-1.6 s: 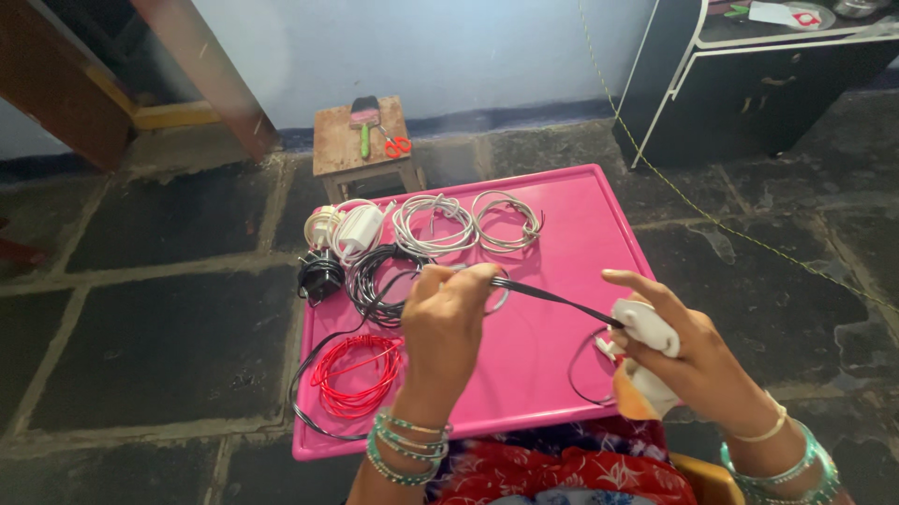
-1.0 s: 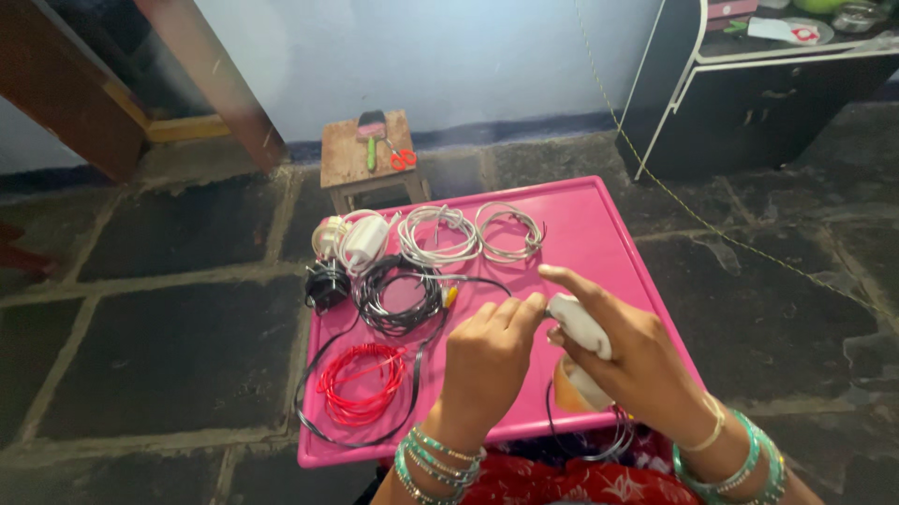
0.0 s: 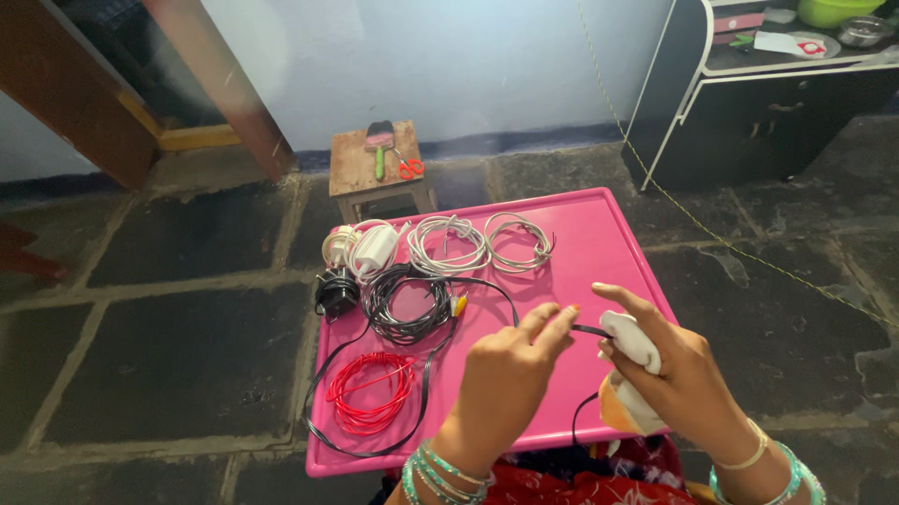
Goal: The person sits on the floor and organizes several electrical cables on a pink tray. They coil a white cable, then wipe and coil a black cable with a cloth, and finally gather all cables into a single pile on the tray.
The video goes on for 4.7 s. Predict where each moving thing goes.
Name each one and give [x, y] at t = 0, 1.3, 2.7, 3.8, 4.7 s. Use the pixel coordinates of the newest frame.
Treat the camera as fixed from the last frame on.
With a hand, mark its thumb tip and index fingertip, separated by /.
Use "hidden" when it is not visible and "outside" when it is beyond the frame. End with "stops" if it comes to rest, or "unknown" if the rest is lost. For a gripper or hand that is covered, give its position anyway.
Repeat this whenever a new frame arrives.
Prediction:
flat black RCA cable: [579, 328] [490, 277] [518, 299] [469, 302] [497, 383]
white and orange cloth: [629, 368] [658, 381] [576, 392] [585, 358] [585, 358]
left hand: [568, 345]/[570, 306] [425, 269]/[427, 247] [551, 328]/[565, 320] [333, 320]/[373, 311] [501, 362]/[526, 380]
right hand: [600, 351]/[600, 284] [622, 363]/[608, 302] [551, 388]/[561, 316] [553, 350]/[540, 333] [532, 376]/[523, 361]

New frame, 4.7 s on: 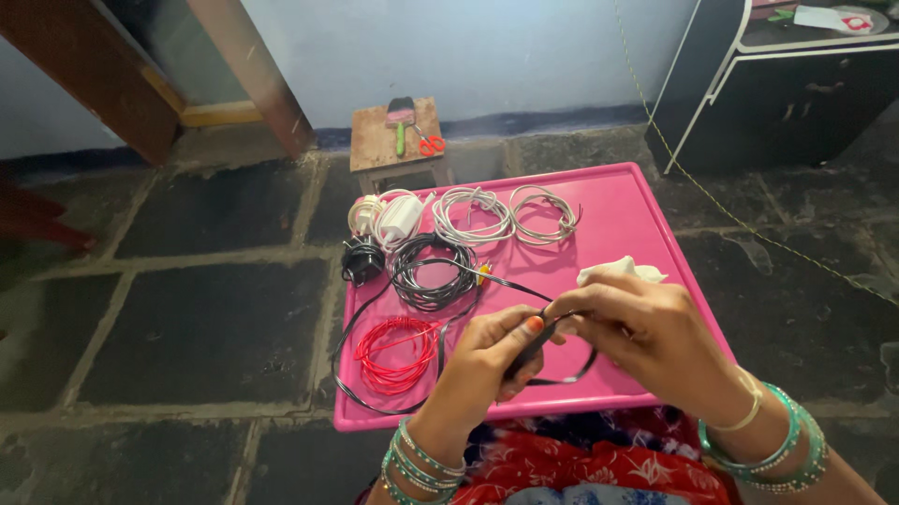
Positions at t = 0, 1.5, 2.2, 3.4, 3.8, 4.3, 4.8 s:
flat black RCA cable: [531, 337] [517, 325] [521, 318] [432, 324] [412, 325] [381, 336] [451, 291]
left hand: [534, 318]/[558, 337] [483, 314]/[516, 336] [487, 323]/[503, 351] [383, 326]/[388, 338] [352, 337]/[361, 346] [347, 355]/[360, 357] [431, 334]/[452, 334]
right hand: [567, 327]/[559, 313] [579, 287]/[557, 265] [594, 287]/[582, 270] [494, 342]/[482, 318] [476, 317]/[480, 311] [469, 326]/[453, 310] [690, 249]/[649, 230]

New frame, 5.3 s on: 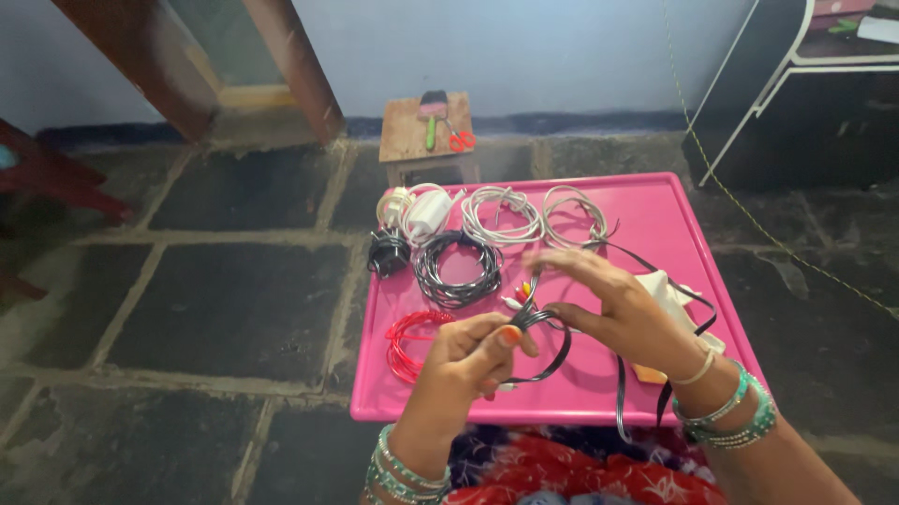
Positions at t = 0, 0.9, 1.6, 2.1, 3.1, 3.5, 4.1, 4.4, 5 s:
flat black RCA cable: [537, 330] [485, 293] [485, 269] [378, 262] [554, 340] [545, 323] [390, 267] [425, 280] [570, 334]
left hand: [507, 329]/[524, 349] [446, 266]/[473, 277] [430, 287]/[446, 318] [318, 282]/[350, 292] [495, 292]/[520, 343] [490, 300]/[513, 334] [322, 283]/[351, 300] [394, 272]/[420, 289] [555, 337]/[560, 353]
right hand: [554, 311]/[541, 262] [562, 368]/[543, 350] [596, 293]/[579, 267] [608, 316]/[586, 294] [548, 331]/[538, 261] [555, 308]/[545, 289] [616, 309]/[603, 289] [568, 371]/[554, 356] [571, 317]/[562, 298]

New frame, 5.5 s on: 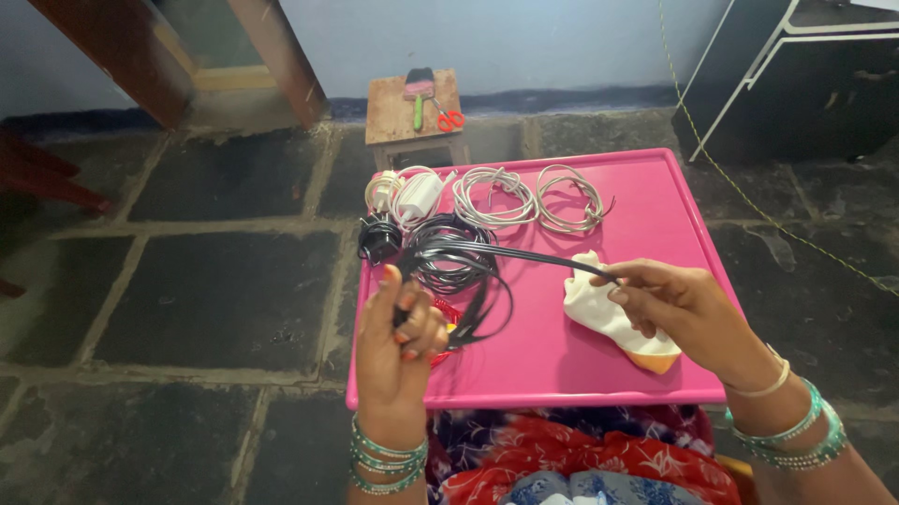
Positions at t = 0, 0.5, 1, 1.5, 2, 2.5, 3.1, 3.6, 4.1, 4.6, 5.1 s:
flat black RCA cable: [452, 288] [447, 272] [541, 301] [562, 336] [561, 330] [579, 364] [551, 327] [548, 313] [559, 320] [559, 327] [556, 329]
left hand: [381, 272]/[401, 306] [393, 267]/[420, 288] [535, 296]/[541, 329] [544, 294]/[556, 333] [550, 307]/[545, 303] [572, 346]/[560, 331] [545, 302]/[536, 289] [547, 304]/[541, 288] [558, 329]/[550, 289] [565, 339]/[548, 295] [544, 340]/[549, 303]
right hand: [615, 296]/[595, 283] [580, 351]/[556, 325] [558, 373]/[545, 350] [566, 348]/[553, 286] [578, 310]/[571, 273] [585, 305]/[570, 291] [603, 286]/[590, 264] [550, 340]/[540, 310] [573, 340]/[551, 334] [577, 348]/[554, 340] [580, 346]/[560, 344]

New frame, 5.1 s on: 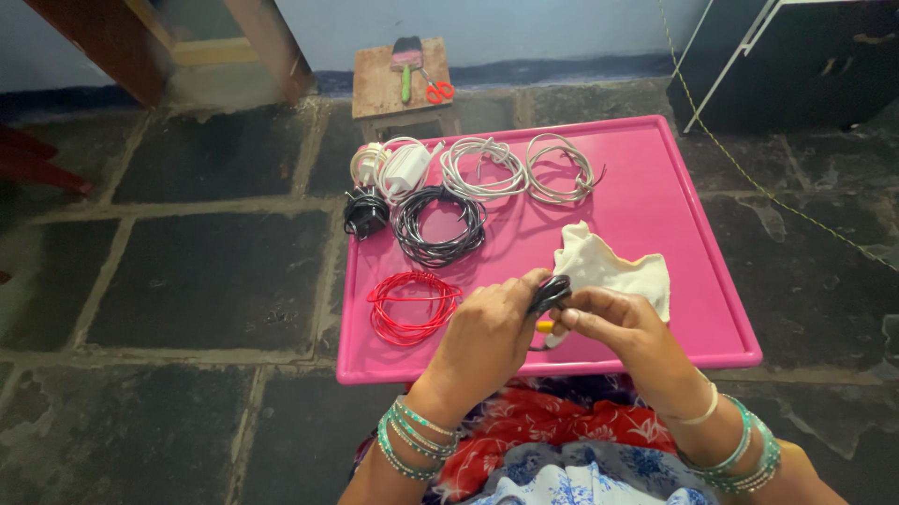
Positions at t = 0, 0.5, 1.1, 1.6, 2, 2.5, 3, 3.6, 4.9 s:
flat black RCA cable: [548, 300] [551, 293] [550, 290] [609, 323] [618, 325] [555, 292] [583, 289] [588, 278] [564, 256]
white and orange cloth: [612, 272] [612, 272] [612, 272] [612, 272] [612, 272] [624, 270] [665, 240] [676, 256] [676, 256]
left hand: [536, 311]/[541, 273] [550, 301]/[538, 275] [532, 303]/[539, 277] [619, 339]/[594, 317] [621, 312]/[615, 262] [553, 267]/[537, 254] [584, 251]/[577, 258] [575, 236]/[568, 208] [438, 338]/[424, 298]
right hand: [572, 317]/[553, 316] [577, 309]/[563, 294] [581, 315]/[565, 301] [621, 281]/[610, 268] [621, 278]/[599, 281] [618, 307]/[604, 272] [657, 258]/[670, 216] [567, 313]/[588, 242] [544, 291]/[546, 242]

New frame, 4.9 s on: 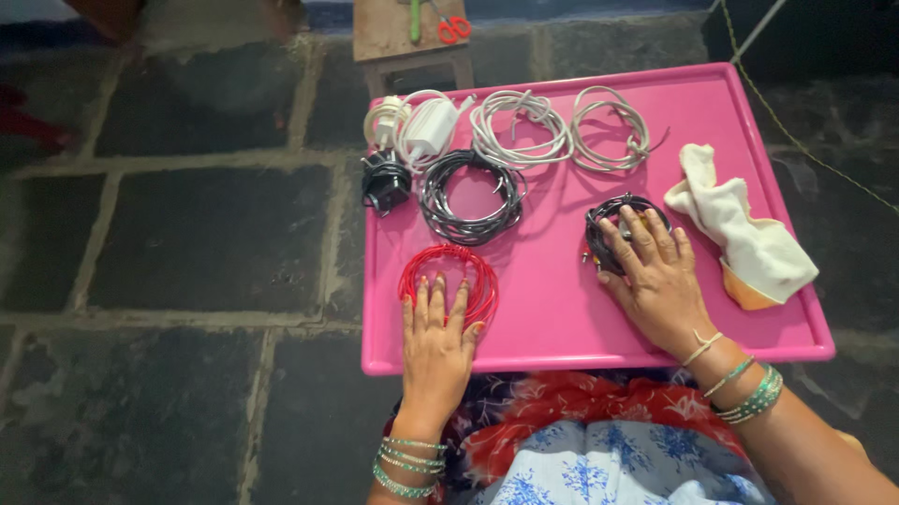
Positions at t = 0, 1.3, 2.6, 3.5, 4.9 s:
flat black RCA cable: [625, 236] [633, 248] [587, 279] [539, 284] [548, 281]
coiled red wire: [448, 288] [460, 289] [532, 278] [519, 276] [539, 281]
large black wire coil: [471, 196] [471, 196] [471, 196] [475, 197] [645, 258]
left hand: [477, 325]/[462, 280] [621, 307]/[624, 247] [534, 313]/[511, 268] [532, 313]/[529, 279] [520, 273]/[489, 222]
right hand: [597, 275]/[604, 220] [622, 302]/[627, 241] [599, 320]/[587, 294] [521, 258]/[506, 216] [676, 318]/[650, 290]

